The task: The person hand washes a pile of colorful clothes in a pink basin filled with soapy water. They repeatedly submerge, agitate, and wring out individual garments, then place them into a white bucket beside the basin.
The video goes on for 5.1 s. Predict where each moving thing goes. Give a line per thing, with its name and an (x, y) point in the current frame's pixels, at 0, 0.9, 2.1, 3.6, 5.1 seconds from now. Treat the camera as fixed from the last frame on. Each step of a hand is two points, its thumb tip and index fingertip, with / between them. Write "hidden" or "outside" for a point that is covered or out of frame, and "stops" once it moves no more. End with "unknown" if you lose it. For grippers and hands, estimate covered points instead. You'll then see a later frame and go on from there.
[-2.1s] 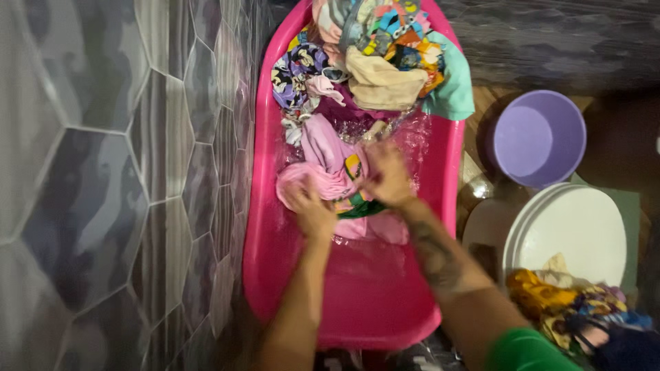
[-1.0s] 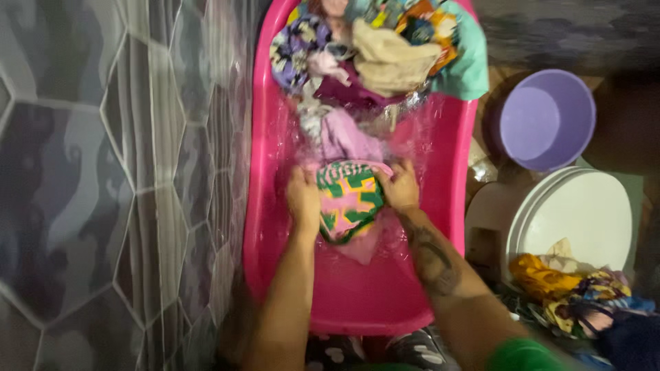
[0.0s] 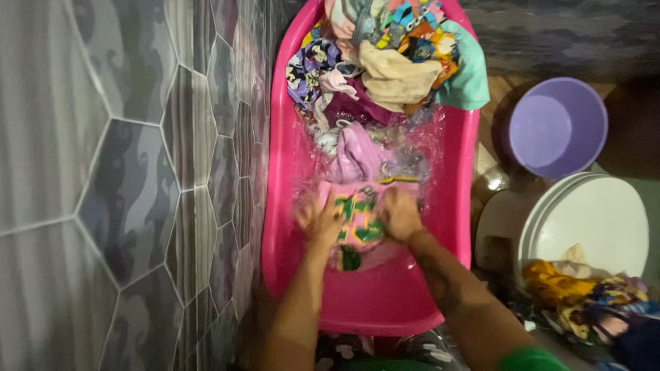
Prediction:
pink garment with green and yellow print: (359, 216) (471, 175) (585, 273) (618, 273) (611, 285)
purple and grey patterned garment: (410, 165) (410, 165) (410, 165) (410, 165) (422, 212)
left hand: (346, 217)/(331, 199) (522, 233)/(523, 176) (636, 296)/outside (587, 289)/(618, 272) (350, 225)/(348, 205)
right hand: (381, 213)/(387, 194) (509, 180)/(477, 164) outside (614, 269)/(623, 260) (528, 197)/(516, 198)

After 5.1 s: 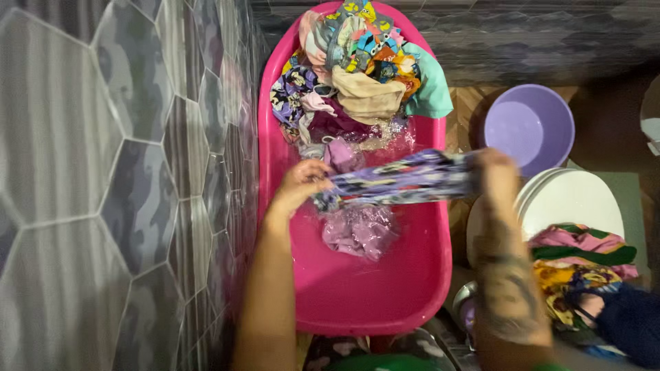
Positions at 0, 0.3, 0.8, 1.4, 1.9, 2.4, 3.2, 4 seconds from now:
purple and grey patterned garment: (397, 179) (333, 184) (338, 187) (363, 203) (374, 183) (413, 167) (497, 193) (603, 247)
left hand: (329, 187)/(327, 172) (309, 191)/(308, 191) (331, 168)/(342, 171) (342, 214)/(335, 206) (351, 155)/(355, 154) (456, 141)/(440, 137) (499, 170)/(483, 167) (577, 271)/(607, 260)
right hand: (482, 149)/(475, 152) (347, 192)/(348, 159) (307, 209)/(314, 210) (363, 216)/(371, 200) (401, 165)/(380, 167) (416, 190)/(391, 167) (553, 224)/(553, 205) (578, 278)/(585, 266)

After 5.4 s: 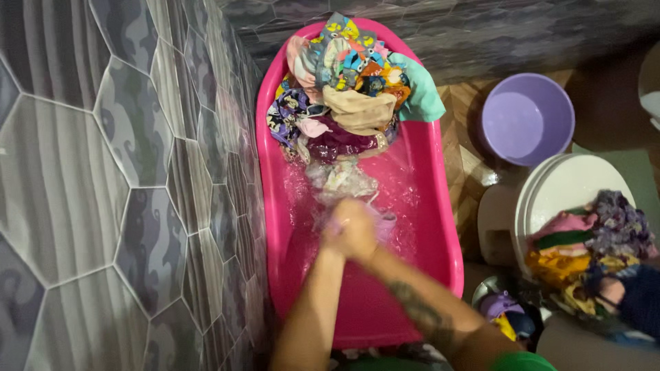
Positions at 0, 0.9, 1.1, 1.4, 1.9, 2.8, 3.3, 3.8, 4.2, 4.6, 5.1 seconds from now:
plain lilac-pink garment: (361, 222) (352, 202) (349, 200) (363, 204) (336, 199) (348, 184) (348, 189) (334, 191) (344, 193) (351, 196) (342, 188)
small white printed garment: (342, 180) (395, 177) (407, 176) (412, 225) stops
left hand: (351, 203)/(362, 201) (355, 216)/(335, 196) (376, 217)/(366, 199) (341, 206)/(341, 195) (321, 208)/(319, 204) (329, 206)/(321, 189) (332, 175)/(344, 170) (319, 196)/(303, 193) (294, 187)/(316, 183) (345, 178)/(347, 173) (333, 204)/(321, 182)
right hand: (331, 214)/(337, 214) (385, 187)/(389, 195) (383, 201)/(391, 192) (405, 176)/(416, 167) (358, 238)/(355, 227) (360, 204)/(362, 174) (317, 221)/(318, 217) (360, 169)/(366, 144) (344, 191)/(345, 188) (333, 187)/(336, 185) (376, 199)/(375, 185)

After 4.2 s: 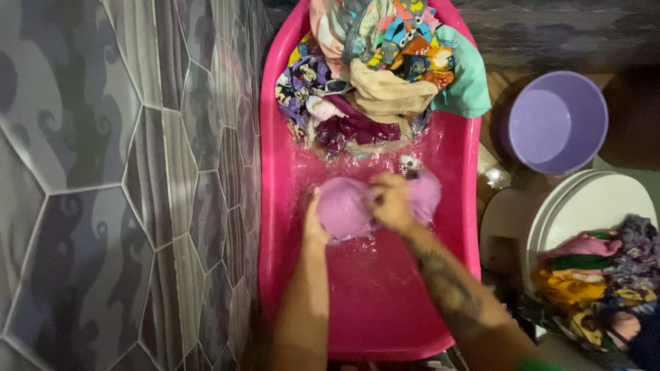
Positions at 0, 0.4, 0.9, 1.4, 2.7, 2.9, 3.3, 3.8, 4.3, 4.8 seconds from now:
plain lilac-pink garment: (366, 204) (379, 213) (362, 194) (379, 226) (455, 222) (440, 225) (602, 253) outside outside outside
left hand: (307, 187)/(332, 184) (368, 185)/(370, 179) (348, 209)/(336, 183) (381, 260)/(347, 204) (492, 150)/(496, 142) (492, 156)/(492, 143) (558, 223)/(565, 203) outside outside (615, 340)/outside
right hand: (363, 198)/(365, 195) (356, 198)/(359, 195) (396, 208)/(396, 192) (402, 239)/(385, 209) (438, 303)/(462, 277) (426, 256)/(417, 224) outside outside (649, 368)/outside (649, 329)/outside

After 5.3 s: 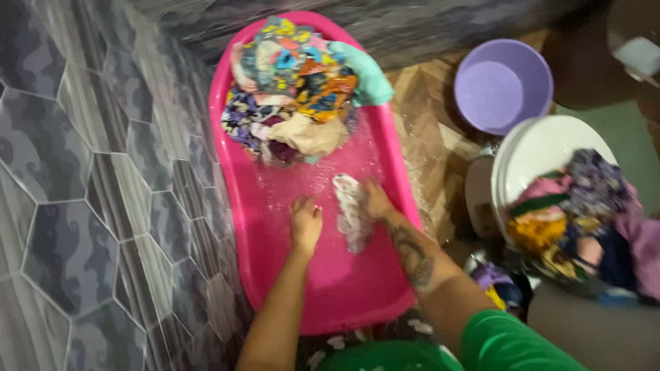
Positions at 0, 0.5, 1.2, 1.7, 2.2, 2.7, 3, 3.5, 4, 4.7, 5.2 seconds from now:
small white printed garment: (351, 209) (333, 198) (331, 180) (333, 197) (340, 194) (333, 213) (362, 187) (373, 151) (386, 166) (654, 276) outside
left hand: (320, 206)/(316, 190) (325, 183)/(340, 185) (307, 190)/(306, 183) (324, 186)/(333, 189) (306, 186)/(324, 189) (308, 203)/(306, 199) (353, 167)/(355, 160) (388, 163)/(383, 151) (388, 142)/(383, 145) (656, 297)/outside (615, 284)/outside
right hand: (356, 192)/(359, 172) (294, 228)/(305, 229) (358, 179)/(358, 179) (307, 202)/(306, 195) (362, 161)/(368, 170) (347, 207)/(339, 210) (387, 153)/(371, 155) (354, 191)/(351, 178) (377, 197)/(418, 156) outside (637, 270)/outside

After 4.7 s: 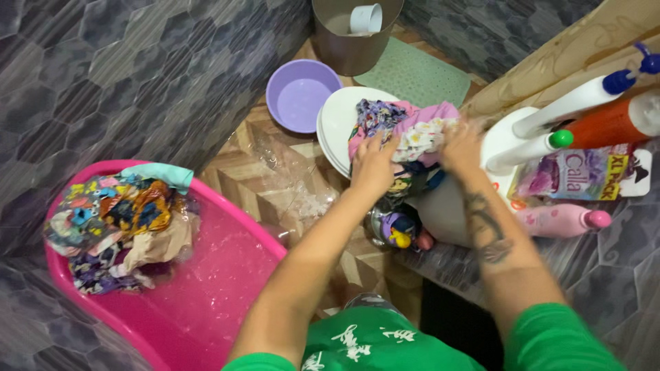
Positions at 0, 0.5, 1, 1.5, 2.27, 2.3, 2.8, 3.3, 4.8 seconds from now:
small white printed garment: (425, 138) (441, 127) (441, 127) (441, 127) (441, 127) (441, 127) hidden hidden hidden
orange printed garment: (139, 206) (139, 206) (139, 206) (168, 215) (191, 237) (186, 232) (201, 254) (224, 266) (189, 312)
beige garment: (163, 244) (163, 244) (163, 244) (159, 260) (170, 305) stops
left hand: (392, 162)/(400, 132) (369, 175)/(383, 145) (198, 259)/(178, 233) (178, 273)/(157, 258) (207, 259)/(176, 249) (208, 260)/(179, 249) (235, 284)/(216, 275) (210, 287)/(211, 290) (193, 289)/(206, 277)
right hand: (440, 139)/(444, 116) (393, 150)/(395, 122) (217, 229)/(186, 212) (189, 221)/(169, 196) (152, 239)/(143, 241) (138, 225)/(130, 227) (209, 277)/(184, 245) (239, 259)/(231, 241) (187, 370)/(175, 357)

